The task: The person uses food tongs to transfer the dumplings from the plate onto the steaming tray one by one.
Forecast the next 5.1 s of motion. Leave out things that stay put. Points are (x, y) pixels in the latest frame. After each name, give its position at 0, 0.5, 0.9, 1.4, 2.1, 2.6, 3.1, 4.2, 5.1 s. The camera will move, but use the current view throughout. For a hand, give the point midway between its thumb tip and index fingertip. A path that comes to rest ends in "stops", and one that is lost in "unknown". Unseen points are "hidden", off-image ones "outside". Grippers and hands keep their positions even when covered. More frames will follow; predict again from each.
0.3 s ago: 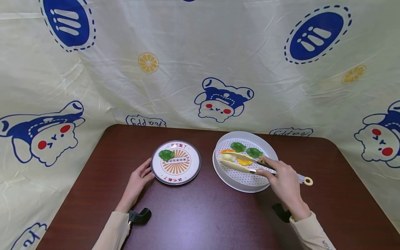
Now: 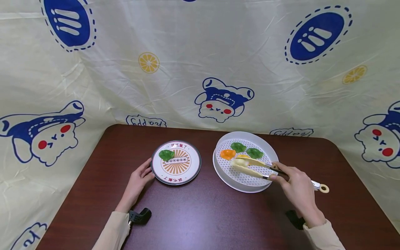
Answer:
yellow-tipped food tongs: (274, 173) (291, 176) (294, 175) (296, 176) (270, 163) (229, 157) (206, 156) (191, 160) (197, 156)
white dumpling: (240, 162) (255, 166) stops
right hand: (278, 169) (293, 172) (295, 172) (296, 172) (273, 160) (235, 153) (212, 153) (196, 156) (204, 152)

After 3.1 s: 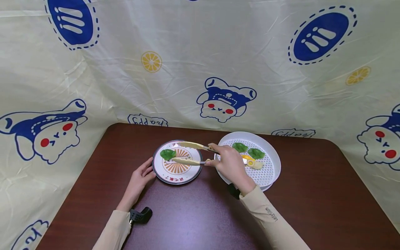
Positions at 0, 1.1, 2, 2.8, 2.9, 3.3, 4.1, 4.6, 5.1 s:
yellow-tipped food tongs: (208, 156) (193, 159) (199, 156) (224, 158) (229, 159) (242, 162) (263, 170) (266, 174) (268, 175)
green dumpling: (168, 154) (168, 154) (172, 151) (196, 151) (200, 151) (211, 153) (231, 159) (235, 162) (236, 165)
right hand: (214, 153) (198, 156) (206, 152) (232, 154) (235, 155) (247, 160) (267, 166) (271, 169) (271, 170)

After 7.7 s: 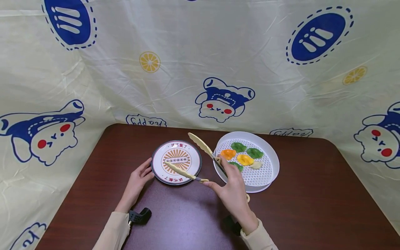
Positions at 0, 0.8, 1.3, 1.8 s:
yellow-tipped food tongs: (214, 173) (212, 188) (211, 190) (210, 192)
right hand: (219, 168) (216, 182) (217, 185) (217, 186)

